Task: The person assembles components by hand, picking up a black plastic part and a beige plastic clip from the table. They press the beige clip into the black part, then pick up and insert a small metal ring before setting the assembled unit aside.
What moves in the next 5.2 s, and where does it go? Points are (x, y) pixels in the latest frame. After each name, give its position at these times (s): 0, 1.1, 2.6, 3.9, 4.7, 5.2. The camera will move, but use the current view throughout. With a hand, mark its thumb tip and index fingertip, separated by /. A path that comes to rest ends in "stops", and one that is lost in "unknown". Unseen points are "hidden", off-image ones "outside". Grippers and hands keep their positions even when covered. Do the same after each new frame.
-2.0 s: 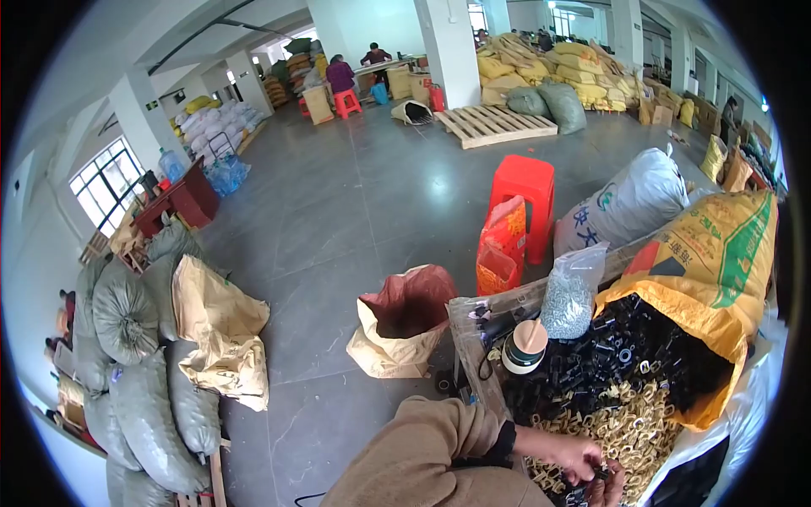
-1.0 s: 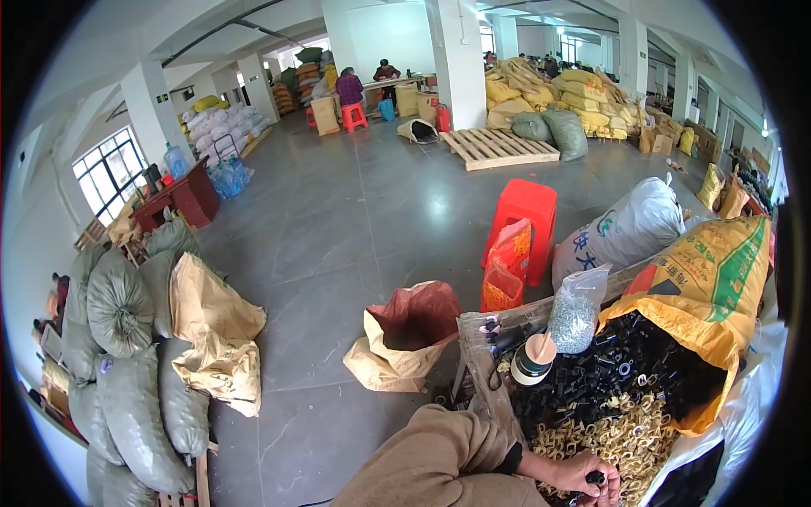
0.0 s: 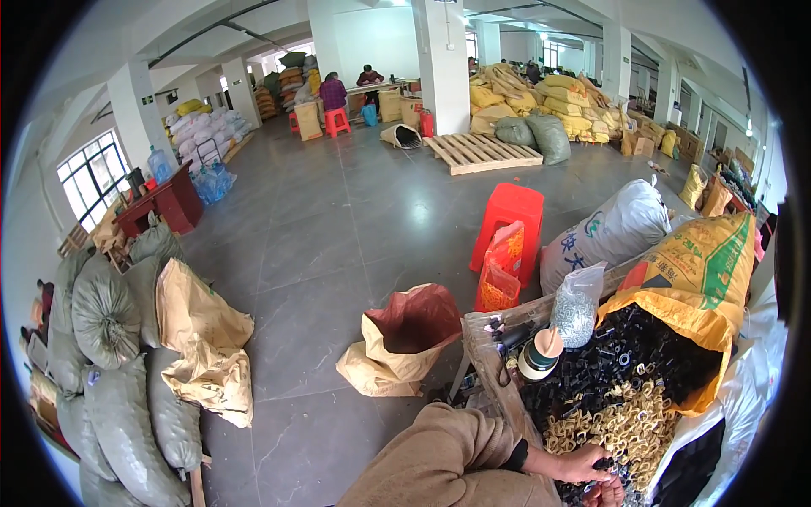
black plastic cylindrical part: (603, 464) (597, 491) stops
left hand: (604, 482)/(605, 464) (600, 481)/(598, 490) (596, 481)/(597, 485) (603, 478)/(606, 484) (600, 482)/(600, 487) (593, 487)/(593, 491)
right hand: (611, 480)/(605, 484) (593, 503)/(604, 494) outside (602, 499)/(605, 499) (602, 496)/(604, 499) (596, 493)/(601, 493)

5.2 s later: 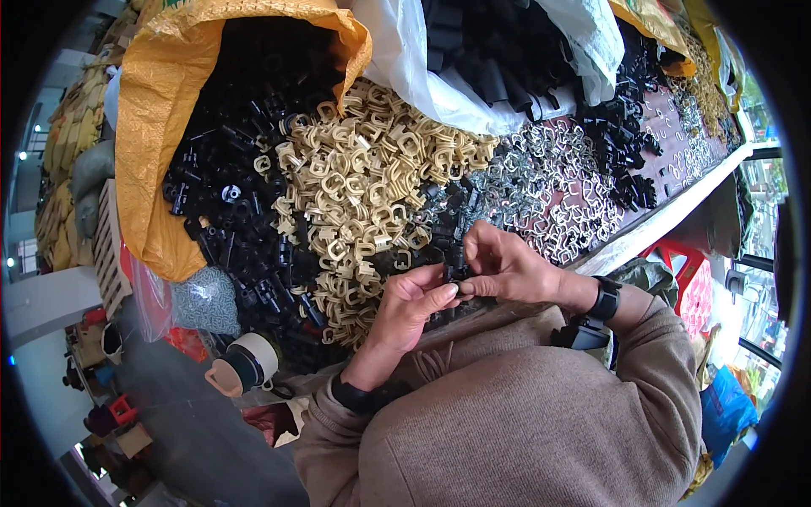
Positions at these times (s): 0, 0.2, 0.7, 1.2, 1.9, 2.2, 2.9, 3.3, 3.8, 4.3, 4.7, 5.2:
black plastic cylindrical part: (454, 266) (429, 276) (411, 261) (419, 272) (431, 321) (422, 319) (374, 276) (399, 264) (425, 278) (429, 275) (422, 274) (409, 258)
beige plastic clip: hidden hidden hidden (452, 268) (438, 317) (424, 315) (375, 288) (403, 276) (417, 282) (430, 289) (427, 288) (412, 273)
black plastic housing: hidden hidden hidden hidden hidden hidden hidden hidden hidden hidden (493, 93) (620, 97)
left hand: (452, 289)/(461, 270) (423, 290)/(432, 271) (401, 279)/(406, 260) (406, 289)/(418, 268) (427, 311)/(440, 310) (415, 314)/(432, 307) (363, 293)/(376, 281) (397, 285)/(399, 265) (424, 290)/(437, 279) (419, 287)/(431, 274) (416, 284)/(421, 267) (401, 275)/(405, 256)
right hand: (465, 284)/(470, 264) (461, 287)/(450, 263) (437, 277)/(425, 254) (461, 289)/(448, 263) (460, 316)/(438, 305) (457, 286)/(435, 262) (437, 250)/(423, 242) (421, 282)/(411, 265) (438, 305)/(429, 272) (491, 97)/(504, 69) (505, 108)/(504, 76) (630, 122)/(625, 85)

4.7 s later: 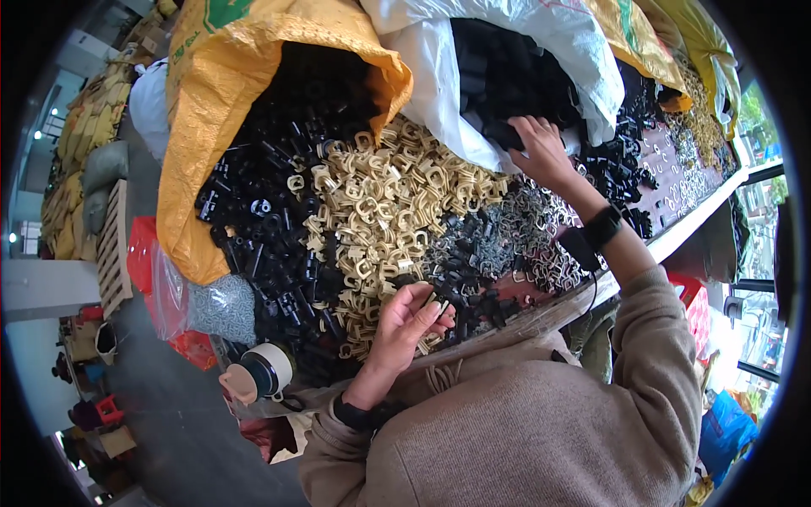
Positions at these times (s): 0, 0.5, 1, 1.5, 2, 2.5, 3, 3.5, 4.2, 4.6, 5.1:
black plastic cylindrical part: (438, 295) (427, 281) (420, 289) (434, 310) (438, 307) hidden hidden hidden hidden hidden hidden
beige plastic clip: (442, 308) (428, 295) (419, 299) (436, 312) hidden hidden hidden hidden hidden hidden hidden
black plastic housing: (506, 134) (617, 138) (471, 275) (462, 309) (461, 303) (458, 307) (461, 309) (483, 302) hidden hidden hidden
black plastic cylindrical part: hidden hidden hidden hidden hidden hidden hidden hidden hidden (301, 270) (355, 295)
left hand: (433, 304)/(437, 289) (419, 296)/(423, 279) (408, 294)/(415, 273) (438, 314)/(441, 298) (439, 304)/(443, 293) (435, 302)/(430, 279) (451, 323)/(434, 271) (440, 320)/(420, 271) (314, 281)/(300, 264) (307, 283)/(300, 276) (356, 310)/(352, 295)
right hand: (516, 148)/(516, 119) (624, 160)/(622, 127) (477, 283)/(461, 253) (466, 325)/(445, 291) (458, 321)/(443, 288) (458, 331)/(427, 287) (482, 339)/(431, 303) (518, 316)/(462, 279) (661, 325)/(661, 329) (613, 279)/(616, 272) (519, 283)/(515, 273)

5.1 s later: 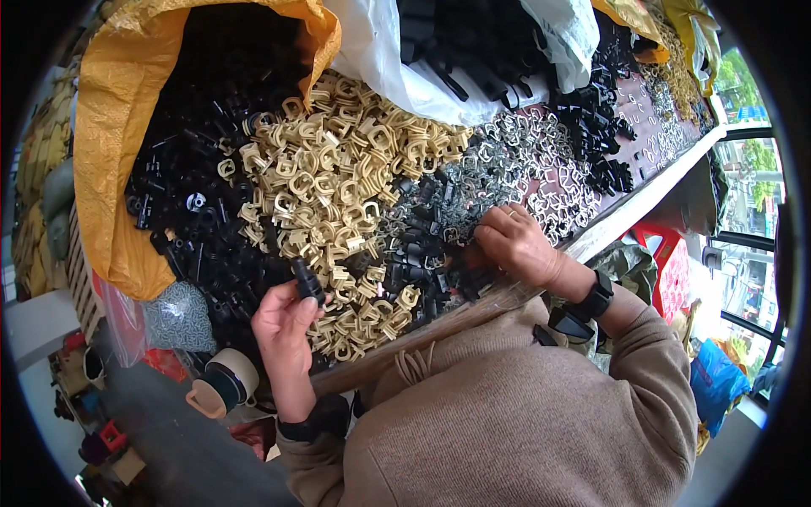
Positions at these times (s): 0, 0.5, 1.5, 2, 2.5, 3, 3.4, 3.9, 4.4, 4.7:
black plastic cylindrical part: (307, 283) (359, 297) (422, 264) (435, 244) (457, 243) (454, 260) (456, 261) (448, 264) (449, 258) (454, 253)
small metal ring: hidden hidden hidden hidden hidden hidden hidden hidden (514, 191) (469, 241)
left hand: (310, 301)/(304, 283) (372, 316)/(367, 281) (448, 261)/(444, 263) (455, 245)/(454, 239) (443, 249)/(455, 233) (454, 266)/(460, 245) (446, 270)/(461, 254) (433, 267)/(451, 257) (435, 263)/(451, 248) (434, 262)/(450, 245)
right hand: (492, 248)/(487, 236) (488, 242)/(486, 230) (463, 263)/(462, 269) (484, 249)/(484, 240) (473, 266)/(472, 255) (471, 276)/(476, 262) (509, 201)/(511, 186) (543, 167)/(546, 159) (527, 192)/(525, 196) (481, 233)/(475, 238)

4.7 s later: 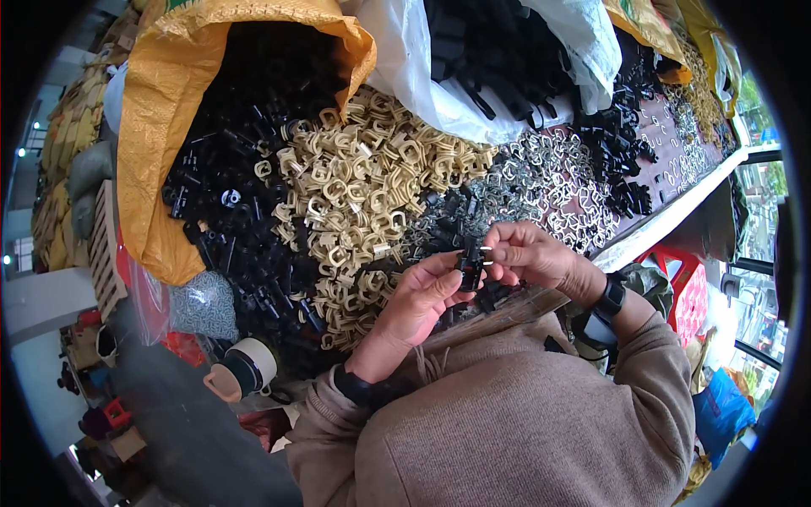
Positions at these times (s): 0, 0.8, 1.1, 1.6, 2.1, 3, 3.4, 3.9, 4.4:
black plastic cylindrical part: (471, 265) (452, 257) (452, 257) (461, 260) (463, 263) (376, 276) (374, 270) (387, 272) (398, 273)
small metal ring: (487, 255) (467, 262) (467, 262) (467, 266) (434, 272) (380, 281) (380, 274) hidden hidden
beige plastic clip: hidden hidden hidden hidden hidden hidden hidden (421, 254) (421, 272)
left hand: (452, 273)/(469, 257) (433, 269)/(453, 249) (433, 271)/(451, 251) (444, 270)/(456, 254) (453, 275)/(463, 259) (367, 290)/(378, 275) (369, 287)/(376, 271) (382, 290)/(390, 268) (390, 295)/(403, 265)
right hand: (498, 247)/(493, 252) (480, 260)/(478, 275) (481, 254)/(478, 261) (484, 264)/(483, 262) (482, 277)/(479, 270) (415, 240)/(406, 223) (424, 251)/(420, 238) (425, 257)/(425, 254) (430, 267)/(426, 261)

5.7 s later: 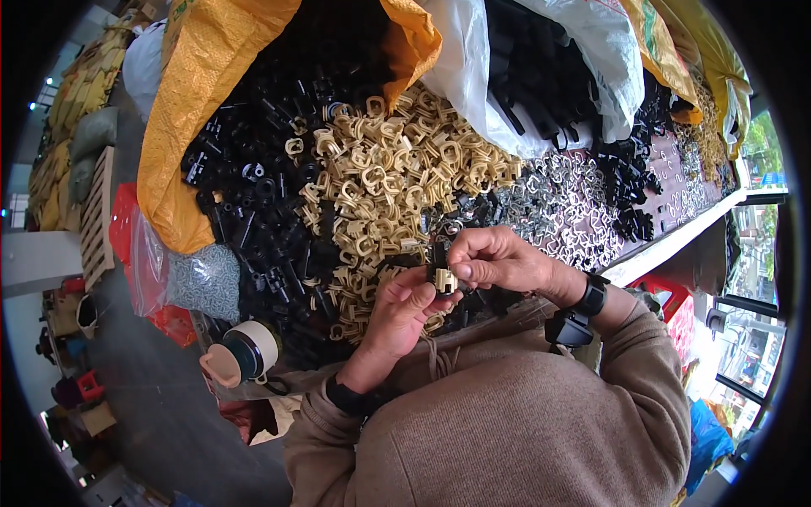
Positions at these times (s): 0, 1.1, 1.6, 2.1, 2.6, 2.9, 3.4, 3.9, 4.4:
black plastic cylindrical part: (441, 270) (429, 268) (429, 267) (447, 279) (451, 279) (454, 287) (438, 272) (442, 272) (446, 287)
black plastic housing: hidden hidden hidden hidden hidden hidden hidden (576, 144) (509, 264)
left hand: (427, 287)/(443, 270) (426, 284)/(429, 275) (426, 284)/(429, 275) (447, 290)/(452, 276) (442, 286)/(453, 278) (447, 288)/(458, 281) (425, 278)/(443, 268) (431, 283)/(441, 266) (444, 293)/(450, 274)
right hand: (462, 270)/(461, 277) (469, 282)/(467, 275) (472, 285)/(466, 278) (463, 286)/(458, 274) (460, 278)/(461, 264) (461, 286)/(460, 273) (531, 128)/(536, 116) (585, 155)/(584, 126) (516, 247)/(491, 252)

